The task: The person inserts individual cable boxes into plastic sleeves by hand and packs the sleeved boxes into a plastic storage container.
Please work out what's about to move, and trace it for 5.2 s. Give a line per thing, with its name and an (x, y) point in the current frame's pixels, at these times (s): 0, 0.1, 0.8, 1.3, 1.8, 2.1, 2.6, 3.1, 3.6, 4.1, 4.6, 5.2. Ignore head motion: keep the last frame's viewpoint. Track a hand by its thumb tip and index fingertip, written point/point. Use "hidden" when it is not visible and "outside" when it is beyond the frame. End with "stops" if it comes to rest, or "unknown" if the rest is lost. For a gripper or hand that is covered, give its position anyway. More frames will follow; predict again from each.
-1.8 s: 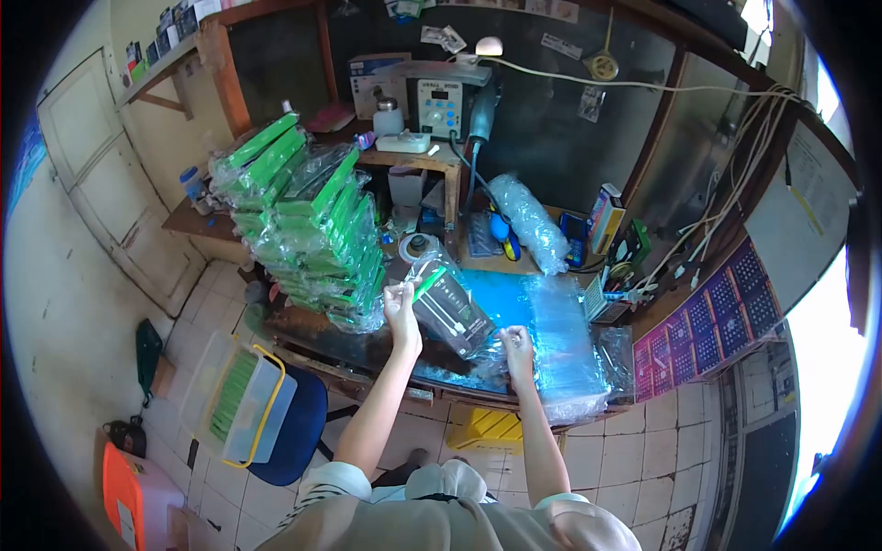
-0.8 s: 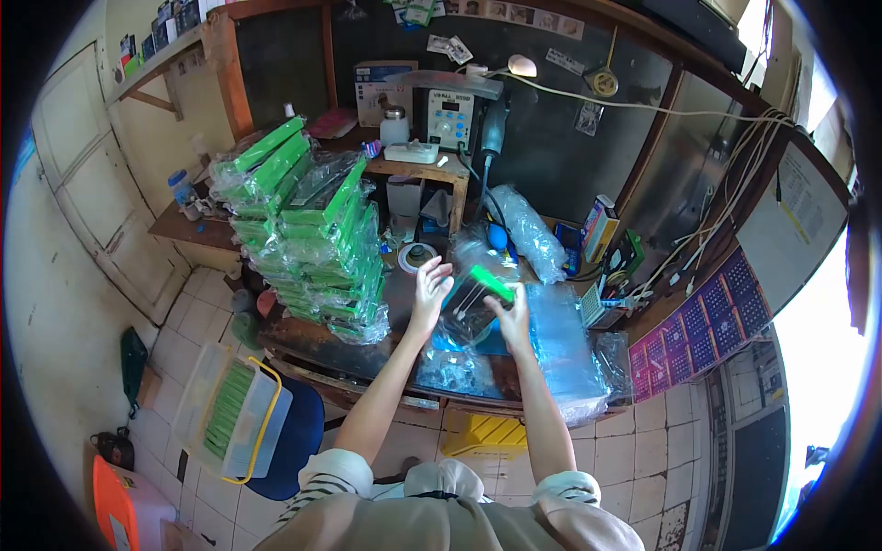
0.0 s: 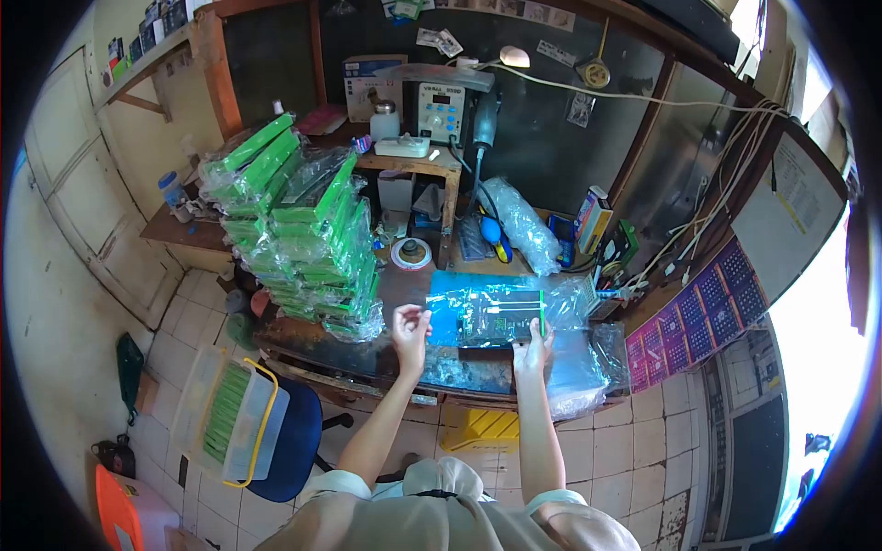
black and green cable box: (502, 317) (506, 323) (513, 322) (487, 327) (457, 331) stops
crinkled clear plastic wrapper: (531, 310) (537, 316) (538, 317) (517, 323) (588, 309) (566, 294) (498, 319) (534, 310) (556, 275) (535, 265) (535, 248) hidden
left hand: (427, 313)/(420, 309) (430, 315)/(426, 310) (439, 326)/(443, 319) (458, 332)/(443, 311) (428, 331)/(414, 313) (476, 302)/(480, 305) (494, 317)/(497, 302) (527, 307)/(532, 303) (545, 273)/(542, 257) (532, 256)/(533, 258) (533, 242)/(533, 245) (527, 243)/(531, 245)
right hand: (535, 320)/(543, 318) (538, 327)/(545, 326) (545, 328)/(552, 327) (534, 335)/(539, 337) (594, 312)/(614, 302) (561, 306)/(586, 282) (497, 340)/(509, 324) (530, 316)/(536, 297) (567, 285)/(577, 266) (538, 260)/(535, 251) (533, 253)/(542, 244) (515, 263)/(513, 242)

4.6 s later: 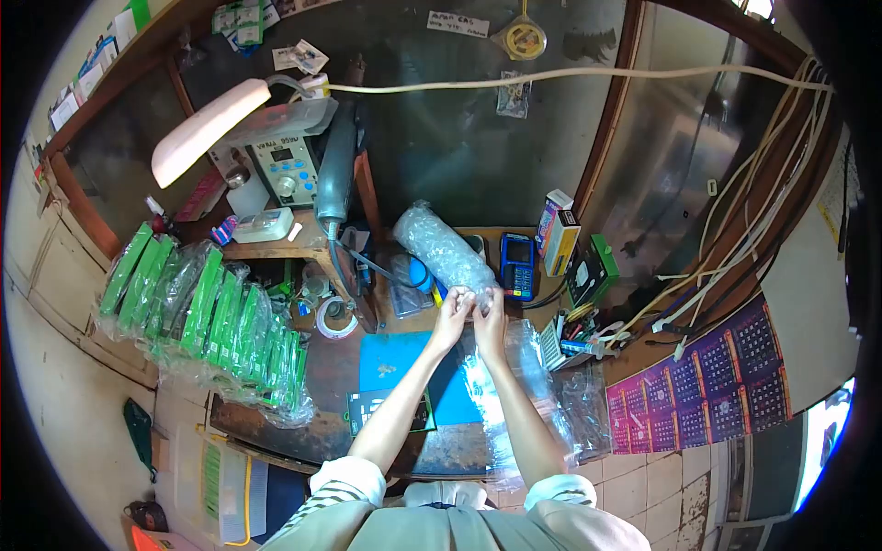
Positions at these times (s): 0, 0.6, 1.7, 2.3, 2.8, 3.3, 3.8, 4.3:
clear plastic sleeve: hidden hidden (510, 402) (510, 437) (533, 413) (561, 365) (450, 398) (350, 431)
left hand: (469, 293)/(471, 296) (458, 300)/(466, 300) (510, 418)/(510, 385) (494, 421)/(492, 403) (515, 412)/(505, 411) (483, 387)/(455, 370) (412, 418)/(418, 413) (300, 421)/(308, 422)
right hand: (473, 306)/(485, 290) (453, 317)/(449, 291) (519, 413)/(521, 390) (532, 410)/(536, 411) (568, 405)/(569, 401) (605, 359)/(606, 352) (516, 375)/(516, 368) (393, 431)/(400, 427)

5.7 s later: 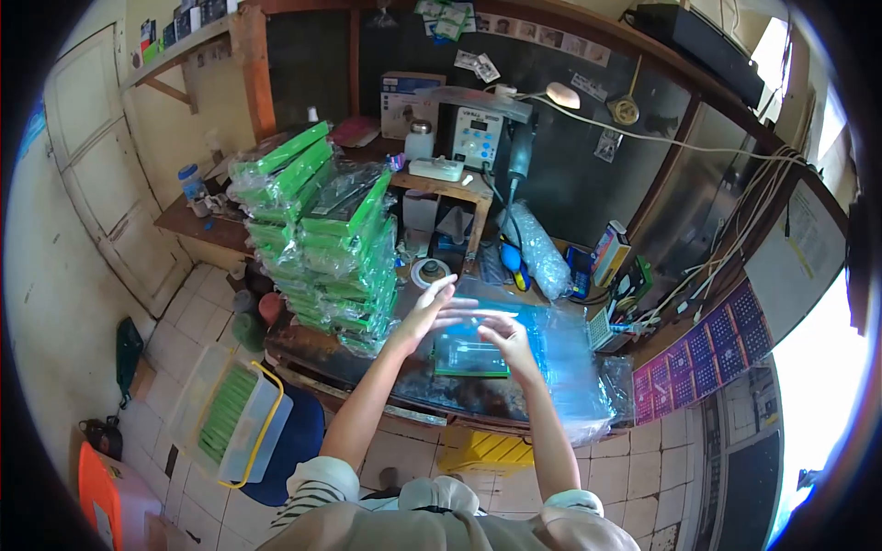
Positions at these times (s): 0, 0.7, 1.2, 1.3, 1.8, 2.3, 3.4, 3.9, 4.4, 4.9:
black and green cable box: (471, 354) (471, 354) (471, 354) (471, 354) (471, 354) (471, 354) (563, 316) (585, 284) (530, 289) (535, 303)
clear plastic sleeve: (469, 337) (453, 345) (451, 354) (451, 356) (446, 359) (450, 357) (461, 348) (467, 360) stops
left hand: (453, 290)/(456, 283) (458, 306)/(443, 266) (461, 313)/(455, 305) (460, 313)/(452, 305) (442, 309)/(423, 309) (438, 318)/(432, 314) (462, 315)/(460, 308) (483, 336)/(484, 329) (474, 338)/(477, 332) (471, 326)/(467, 318)
right hand: (480, 329)/(476, 315) (489, 296)/(491, 285) (486, 307)/(483, 302) (485, 308)/(484, 305) (480, 328)/(486, 322) (491, 320)/(487, 299) (568, 335)/(566, 326) (559, 311)/(564, 294) (517, 322)/(521, 308) (520, 336)/(525, 317)

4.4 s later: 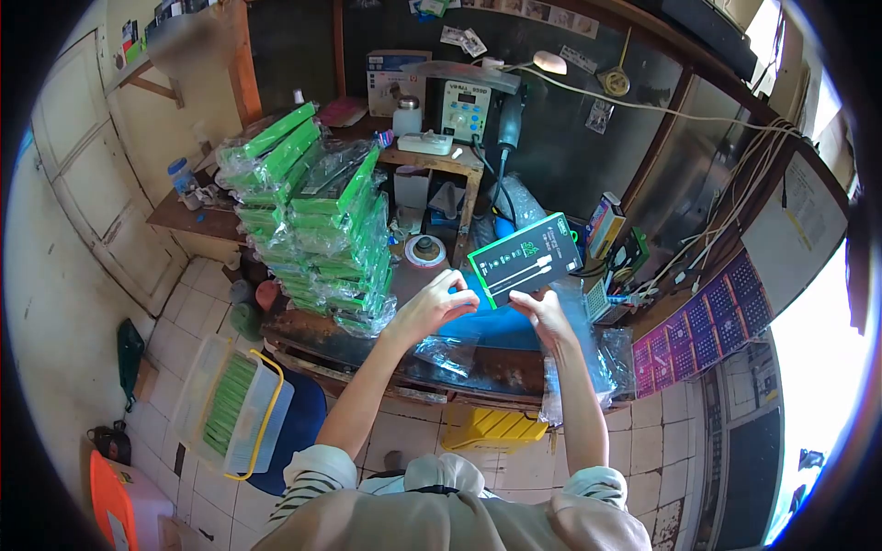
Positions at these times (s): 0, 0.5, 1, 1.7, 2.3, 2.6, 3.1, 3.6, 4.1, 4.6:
black and green cable box: (525, 260) (531, 274) (516, 285) (508, 286) (509, 279) (512, 265) (491, 278) (487, 289) (486, 277) (486, 302)
clear plastic sleeve: (455, 335) (458, 333) (468, 335) (465, 334) (463, 331) (463, 327) (467, 330) (469, 327) (478, 324) (478, 325)
left hand: (470, 311)/(473, 304) (466, 299)/(462, 291) (458, 294)/(457, 286) (452, 292)/(441, 284) (468, 309)/(474, 265) (470, 298)/(465, 252) (467, 315)/(452, 229) (469, 303)/(462, 250) (468, 305)/(458, 233) (465, 297)/(468, 268)
right hand: (513, 294)/(516, 280) (517, 308)/(521, 289) (508, 318)/(514, 296) (506, 317)/(512, 299) (508, 315)/(512, 294) (503, 311)/(532, 267) (507, 312)/(540, 248) (507, 307)/(524, 260) (504, 305)/(523, 261) (505, 305)/(516, 256)

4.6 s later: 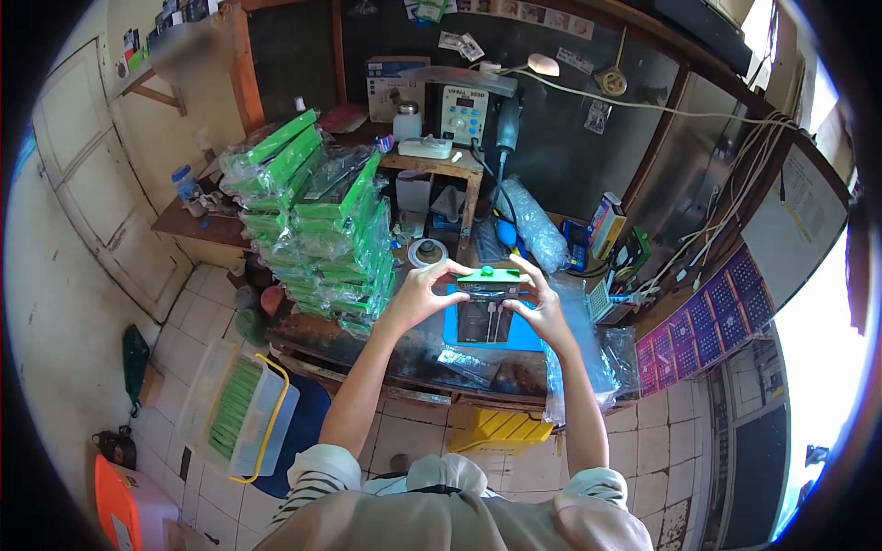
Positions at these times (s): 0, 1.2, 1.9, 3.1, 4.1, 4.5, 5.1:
black and green cable box: (487, 303) (499, 325) (491, 330) (466, 324) (421, 339) (297, 382) (190, 414)
clear plastic sleeve: (480, 325) (503, 279) (484, 279) (466, 322) (420, 337) (295, 380) (190, 414)
left hand: (466, 298)/(469, 270) (496, 287)/(495, 282) (472, 279)/(472, 281) (464, 328)/(461, 296) (423, 358)/(395, 346) (299, 400)/(284, 399) (185, 434)/(157, 421)
right hand: (506, 305)/(516, 256) (543, 241)/(555, 243) (511, 280)/(512, 290) (486, 290)/(498, 271) (445, 342)/(443, 346) (317, 384)/(325, 380) (210, 399)/(196, 386)

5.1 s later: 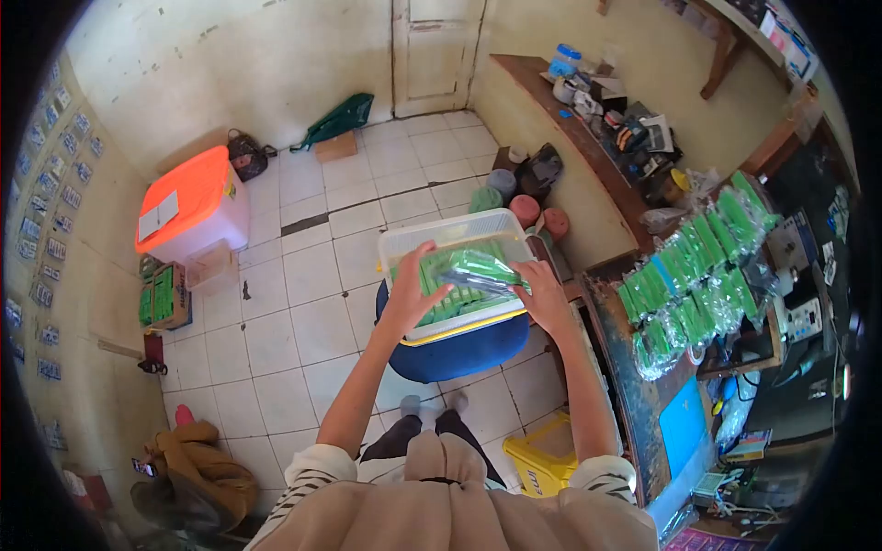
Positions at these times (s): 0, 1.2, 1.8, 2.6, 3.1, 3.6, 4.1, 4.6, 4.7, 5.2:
black and green cable box: (480, 277) (444, 306) (489, 296) (488, 307) (486, 304) (484, 311) (487, 311) (484, 314) (487, 307) (478, 322)
clear plastic sleeve: (480, 277) (444, 306) (489, 296) (488, 307) (486, 304) (484, 311) (487, 311) (484, 314) (487, 307) (478, 322)
left hand: (448, 284)/(426, 241) (426, 325)/(424, 301) (475, 313)/(470, 300) (474, 322)/(459, 311) (474, 321)/(474, 310) (463, 318)/(456, 319) (470, 322)/(465, 323) (476, 322)/(475, 316) (479, 312)/(475, 314) (537, 309)/(539, 301)
right hand: (516, 287)/(517, 263) (464, 311)/(452, 297) (511, 306)/(499, 292) (510, 299)/(507, 298) (500, 305)/(491, 294) (503, 296)/(503, 299) (501, 295)/(498, 294) (494, 315)/(492, 316) (504, 307)/(501, 309) (605, 361)/(606, 351)

